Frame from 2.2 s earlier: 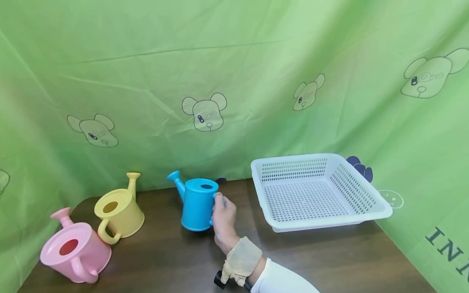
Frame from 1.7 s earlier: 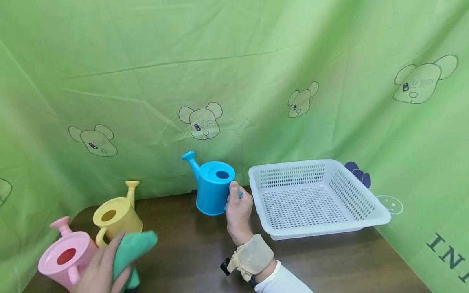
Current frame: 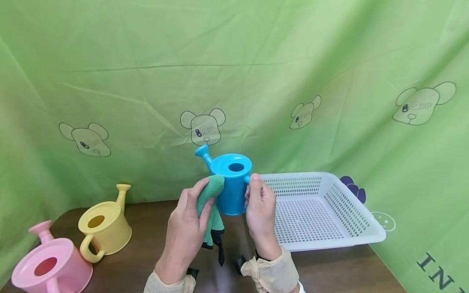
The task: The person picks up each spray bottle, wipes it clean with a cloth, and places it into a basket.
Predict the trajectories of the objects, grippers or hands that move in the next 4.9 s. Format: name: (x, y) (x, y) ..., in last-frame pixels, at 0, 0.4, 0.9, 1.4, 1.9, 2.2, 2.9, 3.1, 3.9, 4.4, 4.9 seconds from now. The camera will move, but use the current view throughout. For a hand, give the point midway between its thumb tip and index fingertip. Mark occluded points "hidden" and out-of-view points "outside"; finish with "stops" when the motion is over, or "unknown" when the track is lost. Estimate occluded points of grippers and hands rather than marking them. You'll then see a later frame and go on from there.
blue watering can: (231, 182) (231, 180) (232, 178) (233, 169) (244, 164) (239, 170) (229, 183) (234, 181) (242, 169) (237, 174) (240, 178)
green cloth with black trim: (210, 208) (215, 210) (222, 210) (221, 211) (216, 210) (209, 207) (197, 203) (199, 204) (225, 214) (215, 209) (205, 206)
left hand: (215, 192) (224, 199) (232, 202) (233, 203) (227, 200) (218, 194) (203, 187) (206, 190) (236, 208) (225, 198) (214, 192)
right hand: (257, 189) (256, 192) (256, 192) (255, 188) (266, 185) (266, 186) (264, 189) (271, 188) (272, 188) (265, 189) (277, 188)

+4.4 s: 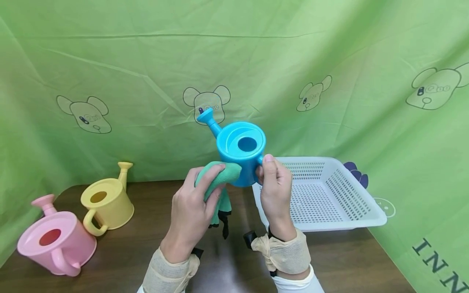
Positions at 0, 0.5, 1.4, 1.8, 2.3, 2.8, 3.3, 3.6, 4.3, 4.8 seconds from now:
blue watering can: (241, 153) (245, 157) (242, 162) (237, 167) (238, 166) (251, 159) (259, 153) (259, 145) (260, 138) (261, 138)
green cloth with black trim: (218, 187) (208, 184) (202, 181) (195, 181) (191, 178) (205, 184) (211, 185) (222, 189) (228, 192) (228, 192)
left hand: (228, 177) (217, 171) (209, 168) (198, 164) (192, 161) (213, 170) (221, 175) (234, 182) (241, 186) (241, 184)
right hand: (270, 169) (282, 168) (282, 170) (277, 173) (279, 172) (295, 169) (301, 167) (295, 163) (302, 162) (304, 161)

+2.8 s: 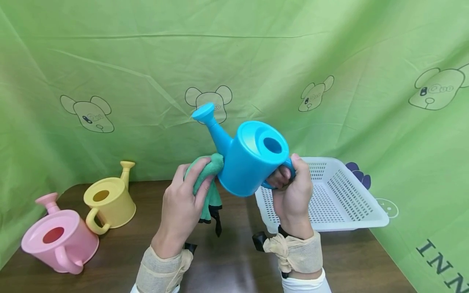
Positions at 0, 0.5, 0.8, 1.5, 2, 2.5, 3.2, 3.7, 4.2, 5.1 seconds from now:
blue watering can: (253, 159) (260, 153) (260, 144) (262, 137) (263, 137) (266, 141) (242, 161) (241, 164) (256, 164) (267, 175)
green cloth with black trim: (207, 183) (213, 185) (223, 189) (230, 192) (230, 191) (223, 187) (205, 182) (194, 178) (188, 176) (211, 187)
left hand: (214, 169) (223, 175) (235, 182) (243, 185) (242, 183) (232, 177) (208, 165) (192, 160) (186, 158) (215, 173)
right hand: (296, 168) (302, 166) (297, 163) (303, 161) (306, 160) (307, 163) (282, 177) (280, 177) (294, 175) (311, 174)

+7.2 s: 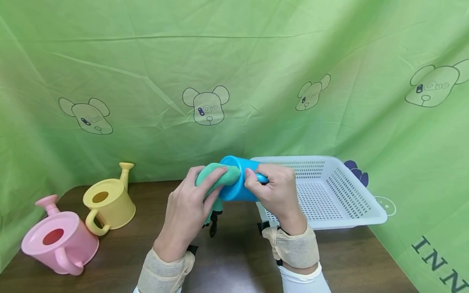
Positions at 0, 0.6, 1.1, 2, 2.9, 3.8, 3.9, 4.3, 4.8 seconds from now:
blue watering can: (239, 179) (239, 184) (251, 171) (249, 168) (261, 152) (262, 141) (260, 142) (259, 146) (265, 151)
green cloth with black trim: (215, 184) (210, 184) (219, 191) (206, 182) (216, 185) (235, 192) (234, 190) (228, 189) (211, 184)
left hand: (229, 180) (222, 178) (232, 186) (217, 171) (224, 173) (248, 192) (247, 190) (235, 184) (219, 172)
right hand: (263, 182) (261, 185) (275, 176) (282, 170) (305, 161) (298, 157) (296, 157) (294, 159) (293, 163)

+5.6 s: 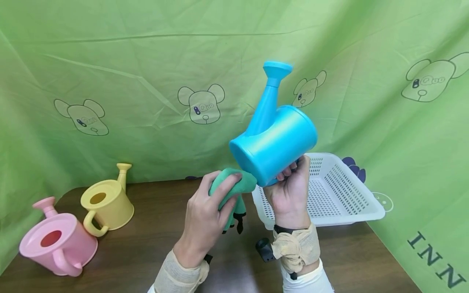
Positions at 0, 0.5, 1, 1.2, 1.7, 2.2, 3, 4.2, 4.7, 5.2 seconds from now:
blue watering can: (273, 145) (272, 161) (271, 179) (271, 187) (250, 197) (233, 206) (253, 173) (288, 160) (284, 184) (273, 191)
green cloth with black trim: (232, 191) (221, 190) (216, 191) (209, 193) (205, 181) (198, 177) (206, 193) (190, 181) (183, 181) (178, 180)
left hand: (243, 185) (228, 180) (230, 183) (230, 187) (217, 180) (217, 183) (224, 188) (202, 172) (193, 170) (187, 168)

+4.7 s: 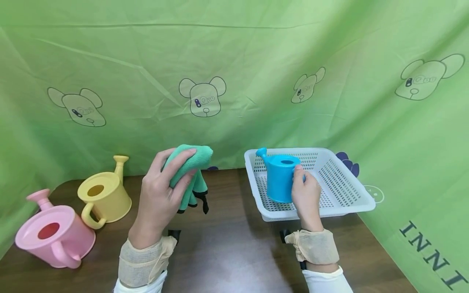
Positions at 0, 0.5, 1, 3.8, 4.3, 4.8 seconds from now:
blue watering can: (282, 177) (271, 184) (273, 186) stops
green cloth with black trim: (188, 173) (183, 172) (178, 170) hidden hidden hidden
yellow watering can: (105, 198) (105, 198) (105, 198) (104, 196) (109, 194) (121, 196)
left hand: (199, 162) (193, 160) (179, 151) unknown
right hand: (304, 175) (285, 187) (288, 196) (89, 224) (100, 218) (135, 202)

